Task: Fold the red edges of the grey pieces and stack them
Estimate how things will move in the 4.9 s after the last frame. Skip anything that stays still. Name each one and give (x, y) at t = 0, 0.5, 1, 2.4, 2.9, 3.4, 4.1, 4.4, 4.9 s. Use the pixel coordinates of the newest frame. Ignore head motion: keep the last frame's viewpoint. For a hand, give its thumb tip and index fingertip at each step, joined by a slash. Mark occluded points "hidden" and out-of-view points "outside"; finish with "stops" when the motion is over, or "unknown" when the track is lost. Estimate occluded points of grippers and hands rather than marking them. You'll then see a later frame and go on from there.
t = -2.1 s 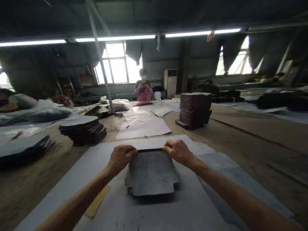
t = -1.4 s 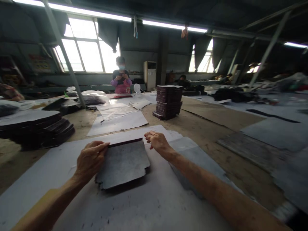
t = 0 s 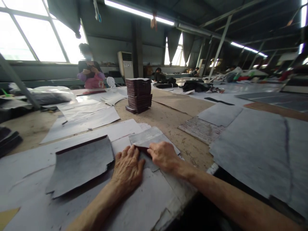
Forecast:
grey piece with red edge: (152, 140) (202, 130) (127, 207) outside outside outside outside outside outside
left hand: (141, 159)/(140, 149) (142, 159)/(141, 148) (112, 200)/(107, 211) (85, 213)/(91, 205) (86, 212)/(95, 205) (82, 225)/(99, 210) (73, 230)/(90, 215) outside/(72, 227) unknown
right hand: (148, 149)/(153, 150) (209, 114)/(210, 119) outside outside unknown

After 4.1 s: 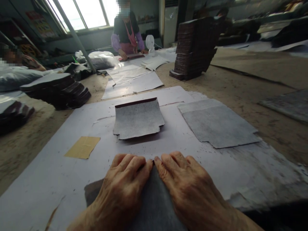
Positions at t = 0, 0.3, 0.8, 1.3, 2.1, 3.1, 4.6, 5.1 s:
grey piece with red edge: (153, 202) (149, 204) (144, 178) (141, 190) (129, 208) (116, 212) (127, 205) (119, 192)
left hand: (142, 171)/(153, 165) (125, 176)/(140, 168) unknown
right hand: (172, 174)/(156, 164) (170, 175)/(154, 161) (153, 172)/(147, 168) (146, 177)/(140, 175) (130, 184)/(123, 181) (114, 187)/(111, 182) (106, 185)/(83, 191) (126, 175)/(125, 179)

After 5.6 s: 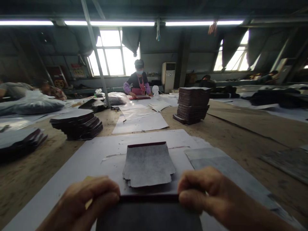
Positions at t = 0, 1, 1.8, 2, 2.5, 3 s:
grey piece with red edge: (149, 218) (148, 166) stops
grey piece with red edge: (226, 170) (226, 170) (208, 162) (213, 167) (263, 157) (236, 180)
left hand: (119, 179)/(121, 181) (128, 151)/(127, 138) (218, 213)/(220, 193) (208, 180)/(208, 170) (206, 180)/(204, 167) (207, 179)/(213, 193)
right hand: (183, 191)/(184, 200) (183, 155)/(182, 154) (233, 180)/(236, 193) (232, 189)/(228, 194) (291, 140)/(292, 144) (278, 228)/outside

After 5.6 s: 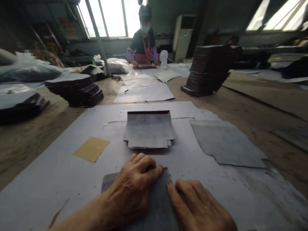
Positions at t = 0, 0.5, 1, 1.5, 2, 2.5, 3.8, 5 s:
grey piece with red edge: (152, 200) (156, 205) (159, 204) (156, 207) (153, 208) (151, 211) (123, 207) (114, 207)
left hand: (150, 176)/(166, 171) (156, 175)/(169, 172) (159, 176)/(169, 172) (141, 176)/(155, 173) (143, 179)/(155, 176) (144, 181)/(153, 183) (111, 181)/(129, 176) (98, 187)/(116, 178)
right hand: (189, 201)/(172, 186) (187, 203)/(170, 186) (184, 182)/(169, 168) (183, 188)/(166, 172) (177, 187)/(159, 177) (171, 176)/(158, 173) (145, 188)/(135, 179) (132, 186)/(123, 178)

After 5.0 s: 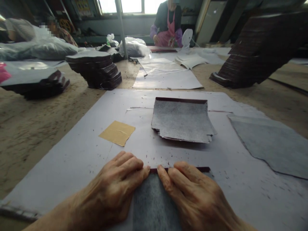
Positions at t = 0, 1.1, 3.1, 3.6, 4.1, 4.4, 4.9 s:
grey piece with red edge: (156, 204) (161, 200) hidden (176, 171) (202, 143) (185, 121) (188, 118)
left hand: (134, 177)/(153, 171) (132, 200)/(145, 189) unknown
right hand: (175, 184)/(159, 171) (160, 178)/(141, 168) (157, 179)/(162, 168) (188, 157)/(192, 159) (237, 110)/(235, 118) (203, 96)/(205, 99) (212, 90)/(212, 92)

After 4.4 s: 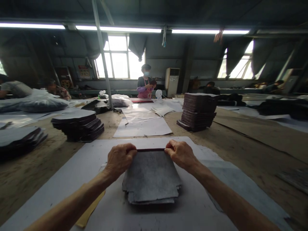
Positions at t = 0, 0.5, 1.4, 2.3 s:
left hand: (135, 150)/(137, 150) (136, 145)/(135, 146) (134, 151)/(131, 152) (138, 156)/(139, 146)
right hand: (165, 147)/(168, 149) (168, 143)/(169, 144) (168, 145)/(167, 149) (229, 205)/(223, 193)

